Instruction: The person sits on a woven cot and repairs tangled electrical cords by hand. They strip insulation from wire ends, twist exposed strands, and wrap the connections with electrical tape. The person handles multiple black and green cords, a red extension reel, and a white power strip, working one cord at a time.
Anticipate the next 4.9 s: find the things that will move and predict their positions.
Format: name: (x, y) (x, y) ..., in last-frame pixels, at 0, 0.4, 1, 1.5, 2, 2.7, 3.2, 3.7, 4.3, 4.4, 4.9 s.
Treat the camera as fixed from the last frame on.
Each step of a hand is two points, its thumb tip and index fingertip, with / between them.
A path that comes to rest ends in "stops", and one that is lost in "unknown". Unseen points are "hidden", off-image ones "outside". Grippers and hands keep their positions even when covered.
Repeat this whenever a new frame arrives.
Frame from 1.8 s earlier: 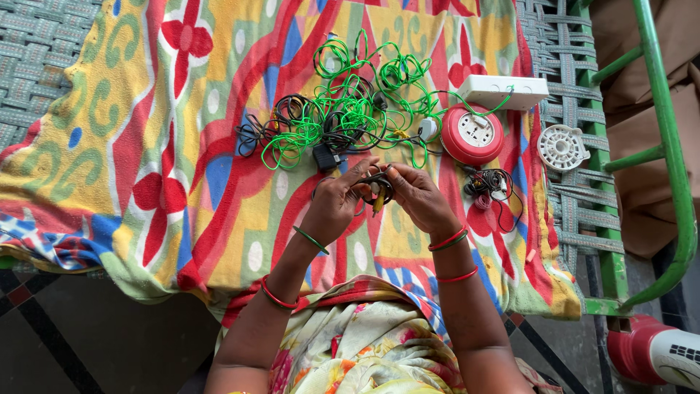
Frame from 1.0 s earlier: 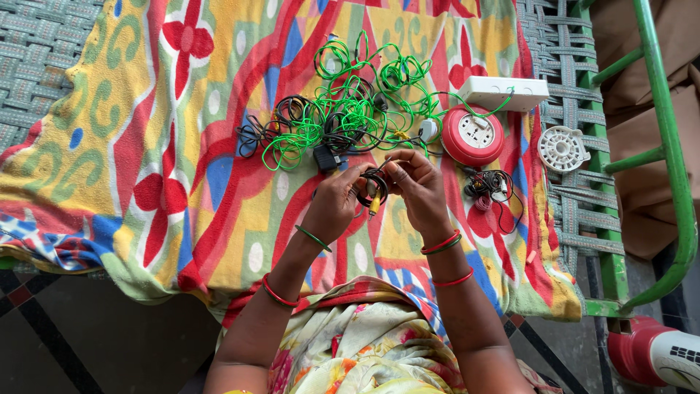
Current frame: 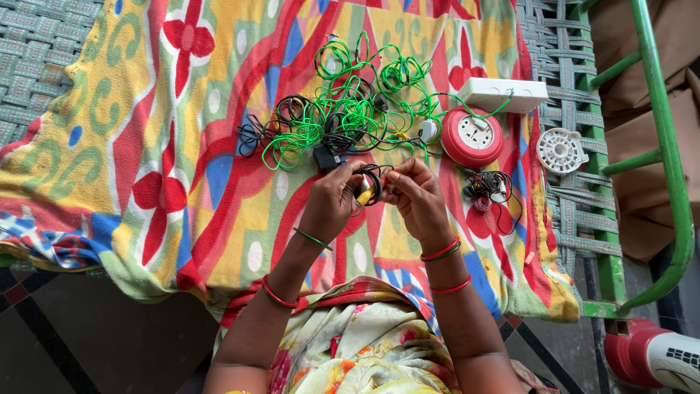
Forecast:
black RCA cable with yellow, red and white plugs: (367, 185) (361, 193) (365, 184) (370, 190) (380, 178) (380, 181) (380, 173) (387, 176) (380, 179) (380, 183) (387, 173)
left hand: (355, 180)/(362, 162) (363, 196)/(367, 172) (360, 191)/(361, 162) (359, 187)/(369, 175) (371, 179)/(377, 168) (369, 181)/(374, 168) (367, 178)/(370, 164) (372, 179)/(375, 165) (364, 180)/(366, 164) (362, 185)/(371, 168) (361, 175)/(363, 154)
right hand: (395, 173)/(397, 174) (388, 186)/(390, 187) (389, 187)/(372, 182) (378, 188)/(375, 166) (399, 169)/(396, 159) (393, 181)/(389, 162) (397, 172)/(390, 157) (402, 170)/(394, 156) (399, 173)/(389, 163) (391, 178)/(382, 172) (404, 168)/(399, 157)

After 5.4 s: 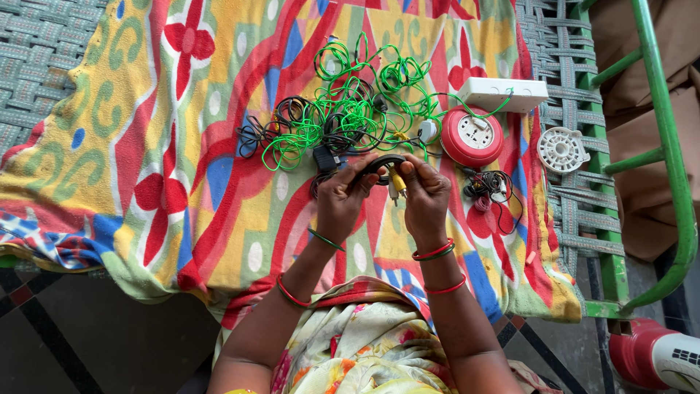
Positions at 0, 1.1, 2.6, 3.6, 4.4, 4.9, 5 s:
black RCA cable with yellow, red and white plugs: (386, 172) (387, 176) (378, 185) (387, 178) (389, 171) (383, 182) (380, 177)
left hand: (376, 177)/(374, 156) (368, 176)/(372, 158) (366, 182)/(374, 173) (368, 179)/(373, 166) (370, 174)/(371, 161) stops
right hand: (405, 167)/(400, 155) (398, 170)/(396, 157) (388, 182)/(385, 166) (398, 177)/(394, 160) (403, 178)/(401, 156) (391, 174)/(389, 163) (396, 168)/(393, 161)

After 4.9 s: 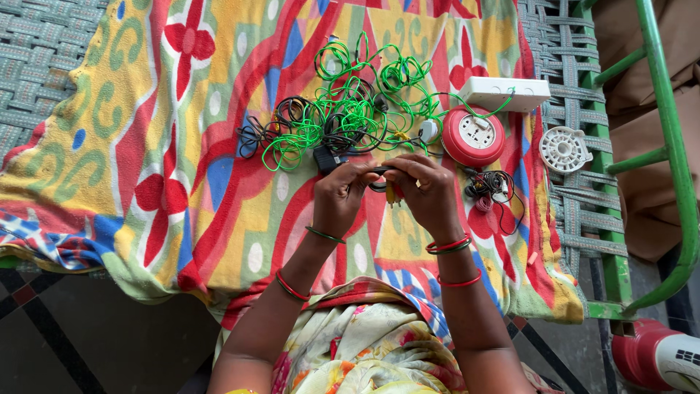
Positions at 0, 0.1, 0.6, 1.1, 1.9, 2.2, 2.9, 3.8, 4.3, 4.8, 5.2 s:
black RCA cable with yellow, red and white plugs: (382, 181) (379, 176) (376, 171) (380, 176) (383, 181) (401, 174) (406, 167) (395, 167) (380, 162) (380, 173) (378, 167)
left hand: (367, 174)/(372, 161) (370, 173)/(367, 160) (362, 168)/(364, 156) (369, 175)/(373, 157) (385, 185)/(382, 163) (385, 177)/(394, 160) (392, 173)/(400, 152) (378, 170)/(382, 151) (360, 165)/(363, 146) (370, 173)/(374, 158) (367, 166)/(373, 158)
right hand: (390, 172)/(388, 162) (395, 166)/(392, 159) (393, 170)/(389, 155) (390, 168)/(387, 153) (396, 178)/(392, 162) (420, 170)/(418, 157) (417, 168)/(416, 154) (406, 164)/(402, 149) (396, 166)/(388, 146) (390, 172)/(384, 157) (390, 164)/(386, 153)

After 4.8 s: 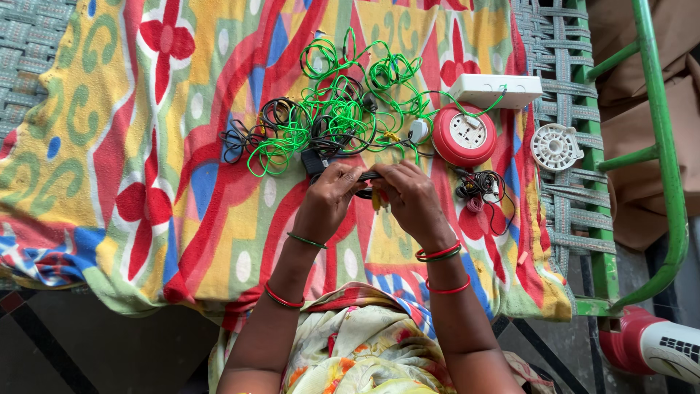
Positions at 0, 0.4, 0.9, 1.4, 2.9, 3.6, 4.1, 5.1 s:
black RCA cable with yellow, red and white plugs: (370, 184) (367, 176) (367, 182) (364, 182) (383, 178) (376, 180) (385, 178) (390, 180)
left hand: (359, 183)/(364, 168) (357, 176)/(362, 167) (353, 186)/(355, 170) (357, 183)/(356, 167) (376, 183)/(378, 167) (364, 183)/(367, 168) (376, 185)/(375, 171) (381, 190)/(378, 173)
right hand: (380, 182)/(373, 167) (380, 173)/(376, 162) (373, 181)/(368, 168) (372, 176)/(363, 169) (406, 167)/(394, 162) (396, 168)/(381, 163) (409, 168)/(396, 160) (415, 174)/(405, 160)

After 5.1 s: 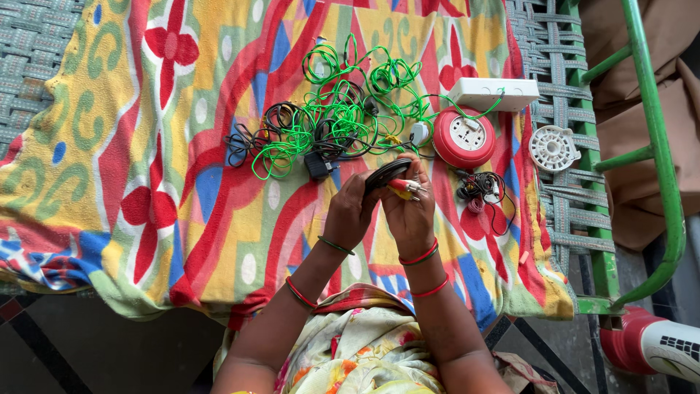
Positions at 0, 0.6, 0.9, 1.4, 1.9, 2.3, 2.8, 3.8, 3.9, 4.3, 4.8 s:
left hand: (380, 188)/(377, 171) (376, 190)/(370, 178) (371, 185)/(365, 178) (375, 182)/(365, 179) (377, 183)/(370, 179) (381, 185)/(369, 183) (381, 189)/(375, 180) (371, 186)/(361, 181) stops
right hand: (412, 171)/(403, 158) (387, 179)/(380, 177) (404, 168)/(390, 169) (410, 163)/(390, 161) (402, 167)/(393, 163) (416, 163)/(397, 158) (417, 165)/(402, 162) (409, 163)/(392, 160) (405, 164)/(386, 160) (414, 161)/(401, 157) (408, 167)/(388, 170)

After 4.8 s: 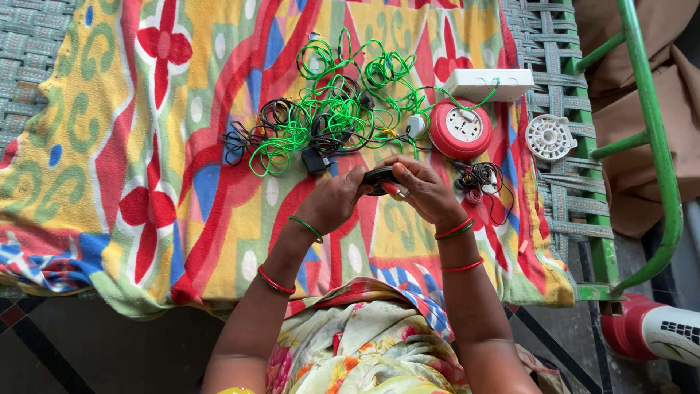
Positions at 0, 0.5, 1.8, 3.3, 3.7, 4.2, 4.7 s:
black RCA cable with yellow, red and white plugs: (380, 180) (376, 171) (380, 173) (386, 171) (389, 169) (388, 168) (401, 167)
left hand: (365, 185)/(362, 179) (367, 179)/(355, 176) (373, 186)/(367, 179) (375, 179)/(377, 166) (379, 176)/(381, 160) (375, 165)/(383, 164) (384, 164)/(393, 165)
right hand: (403, 162)/(384, 165) (407, 157)/(387, 158) (412, 157)/(394, 161) (401, 158)/(394, 156) (416, 155)/(403, 152) (411, 157)/(400, 150) (402, 198)/(411, 170)

